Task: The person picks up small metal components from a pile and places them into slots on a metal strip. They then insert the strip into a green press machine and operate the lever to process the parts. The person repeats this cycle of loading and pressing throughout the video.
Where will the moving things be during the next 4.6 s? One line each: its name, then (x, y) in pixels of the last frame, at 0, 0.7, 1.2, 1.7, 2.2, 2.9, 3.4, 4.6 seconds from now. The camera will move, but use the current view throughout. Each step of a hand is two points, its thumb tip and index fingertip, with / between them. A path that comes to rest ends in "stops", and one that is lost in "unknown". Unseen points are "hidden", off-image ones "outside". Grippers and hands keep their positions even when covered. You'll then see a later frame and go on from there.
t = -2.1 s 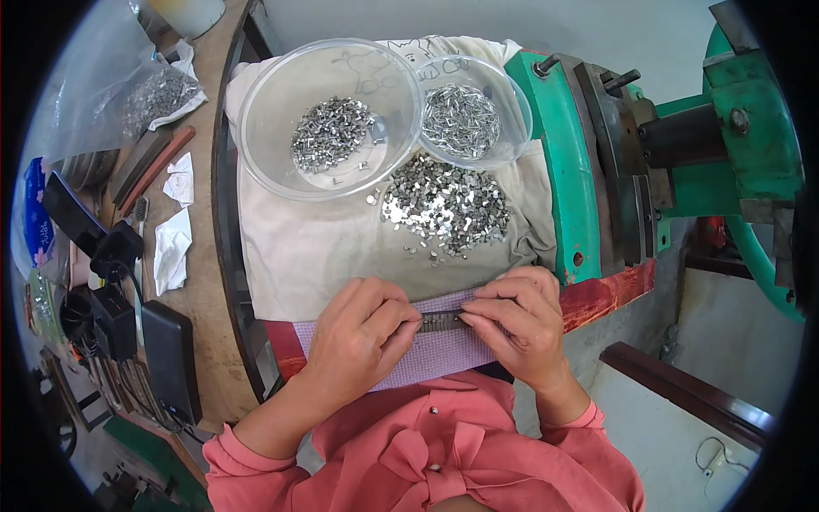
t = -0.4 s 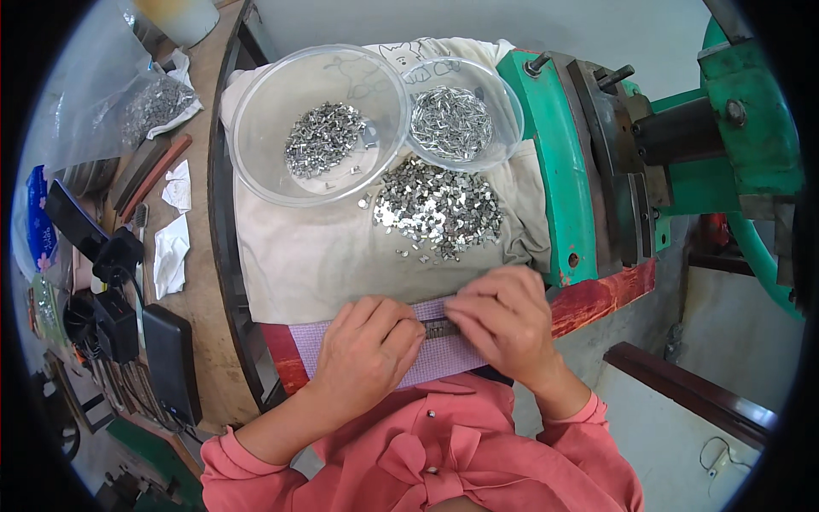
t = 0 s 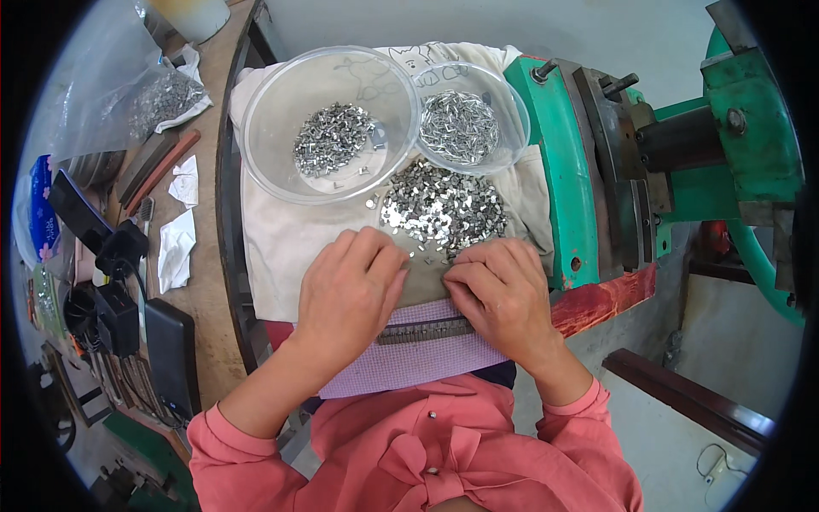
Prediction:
slotted dark metal strip: (426, 332) (424, 331) (426, 330) (443, 327) (443, 327) (447, 327) (458, 325) (423, 331)
left hand: (399, 276)/(399, 264) (405, 264)/(404, 255) (390, 281)/(388, 272) (428, 338)/(427, 331) (428, 340)/(426, 329) (438, 343)/(435, 326) (446, 336)/(445, 326) (398, 344)/(396, 328)
right hand: (454, 282)/(456, 275) (465, 337)/(468, 327) (441, 272)/(435, 262) (442, 283)/(449, 274) (464, 306)/(466, 294) (475, 308)/(477, 298) (475, 333)/(475, 324) (455, 341)/(453, 327)

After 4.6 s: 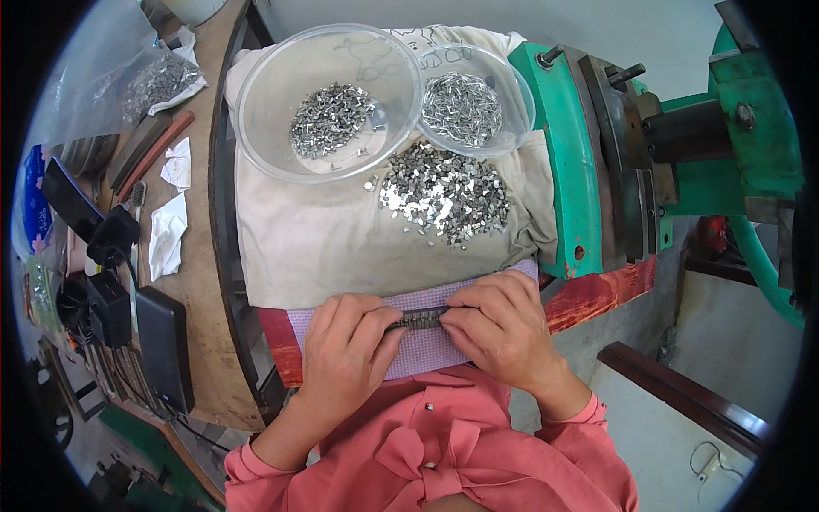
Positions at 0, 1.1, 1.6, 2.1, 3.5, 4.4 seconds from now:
slotted dark metal strip: (421, 319) (402, 320) (415, 320) (428, 318) (427, 318) (421, 310)
left hand: (395, 332)/(393, 316) (387, 338)/(385, 324) (376, 334)/(379, 324) (378, 343)/(396, 324) (374, 338)/(374, 322) (368, 332)/(372, 309)
right hand: (454, 329)/(452, 316) (427, 338)/(418, 319) (453, 330)/(450, 320) (473, 325)/(474, 318) (469, 327)/(471, 303) (467, 318)/(469, 300)

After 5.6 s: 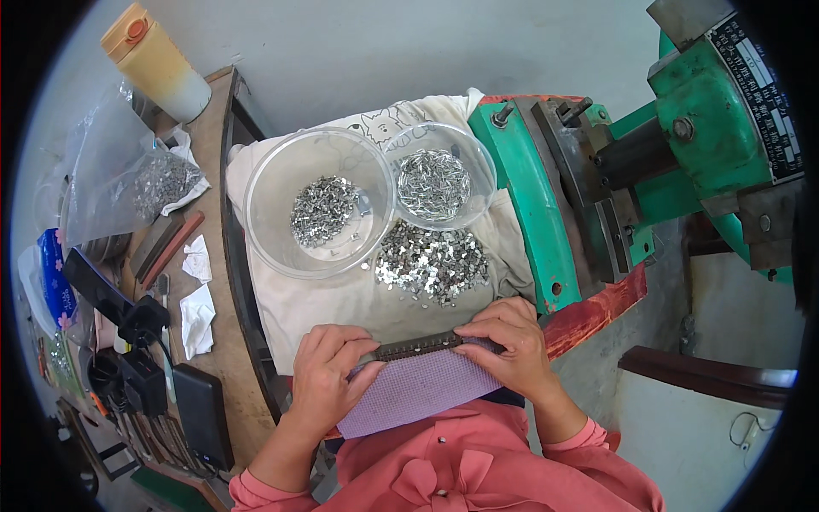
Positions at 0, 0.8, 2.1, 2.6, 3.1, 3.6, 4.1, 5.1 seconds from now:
left hand: (375, 368)/(370, 347) (377, 365)/(371, 345) (410, 350)/(408, 343) (418, 354)/(414, 343) (412, 357)/(409, 322) (406, 354)/(402, 321) (424, 382)/(433, 363) (446, 192)/(441, 166)
right hand: (459, 352)/(461, 332) (459, 346)/(459, 329) (459, 342)/(463, 335) (479, 319)/(484, 313) (430, 171)/(434, 155) (414, 174)/(421, 165) (412, 173)/(415, 168) (454, 168)/(449, 173)

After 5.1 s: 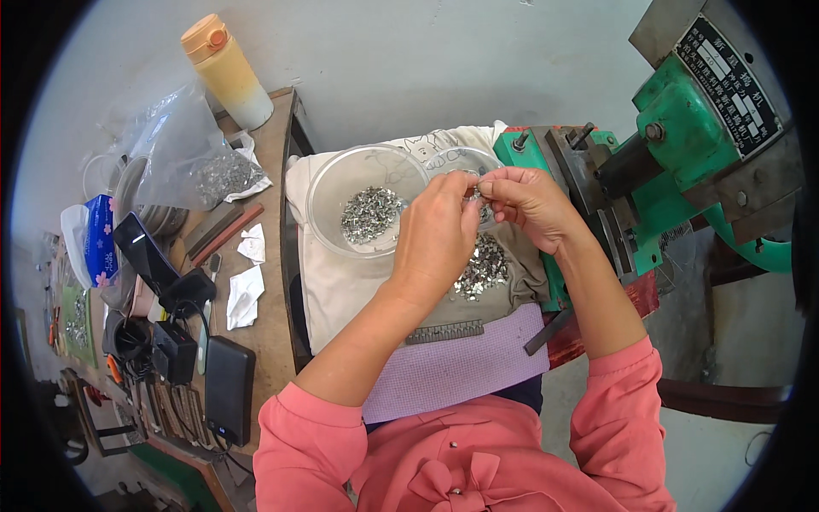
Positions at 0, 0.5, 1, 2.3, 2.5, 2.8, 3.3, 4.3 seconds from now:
slotted dark metal strip: (444, 333) (444, 333) (444, 333) (440, 334) (440, 334) (440, 335) (427, 339) (416, 343)
small thin metal pin: (476, 192) (479, 175) (477, 155) hidden hidden hidden hidden hidden
left hand: (474, 201)/(471, 180) (472, 181)/(466, 179) (474, 162)/(472, 161) (411, 355)/(426, 333) (414, 361)/(434, 338) (418, 357)/(424, 330) (402, 359)/(399, 335) (404, 360)/(393, 348)
right hand: (481, 182)/(478, 187) (483, 171)/(470, 177) (480, 159)/(468, 162) (443, 320)/(447, 316) (445, 322)/(445, 314) (448, 322)/(450, 316) (453, 318)/(450, 309) (422, 338)/(418, 331)

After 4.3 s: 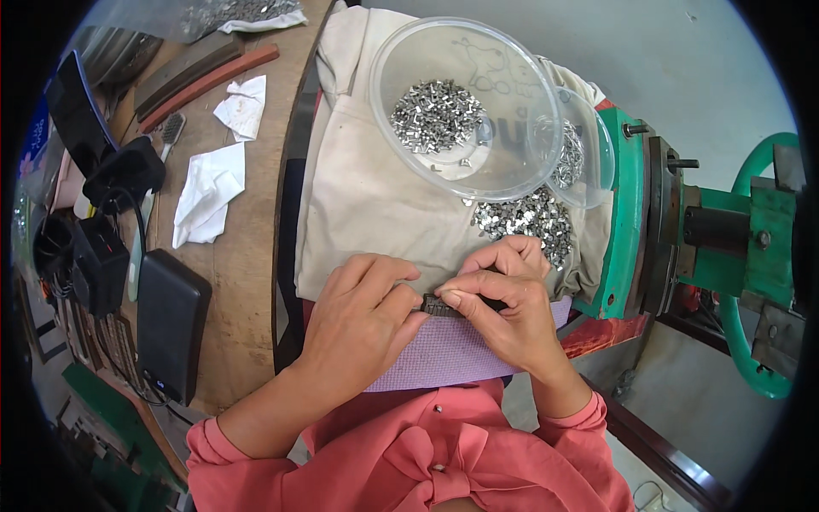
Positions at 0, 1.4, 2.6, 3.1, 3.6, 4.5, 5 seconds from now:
slotted dark metal strip: (440, 306) (438, 305) (446, 304) (445, 303) (449, 304) stops
right hand: (448, 301)/(445, 291) (443, 306)/(449, 289) (461, 305)/(467, 289) (463, 306)/(472, 289) (474, 306)/(481, 291) (489, 309)/(495, 293) (487, 308)/(493, 295)

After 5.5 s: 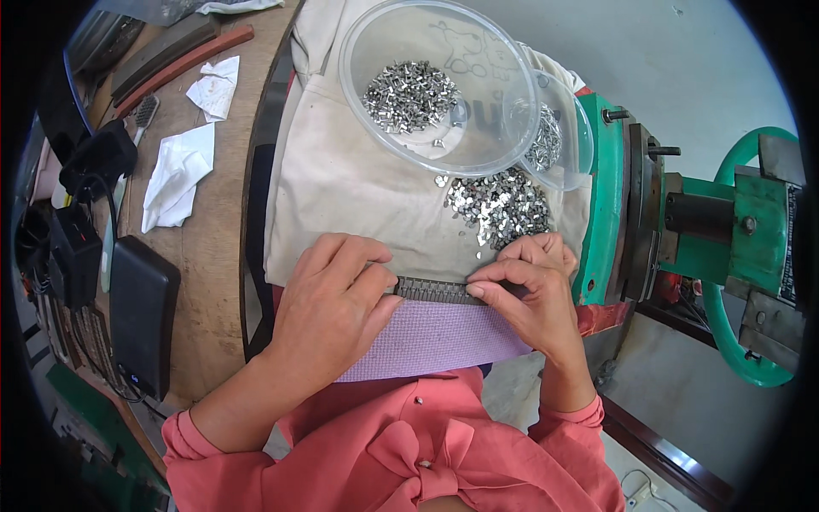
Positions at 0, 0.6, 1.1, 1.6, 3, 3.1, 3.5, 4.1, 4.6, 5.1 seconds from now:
right hand: (471, 296)/(478, 281) (481, 297)/(487, 284) (474, 293)/(479, 282) (481, 290)/(485, 282) (483, 293)/(487, 285) (484, 293)/(486, 285) (479, 296)/(481, 284) (479, 291)/(484, 285) (483, 293)/(489, 284) (522, 312)/(528, 307)

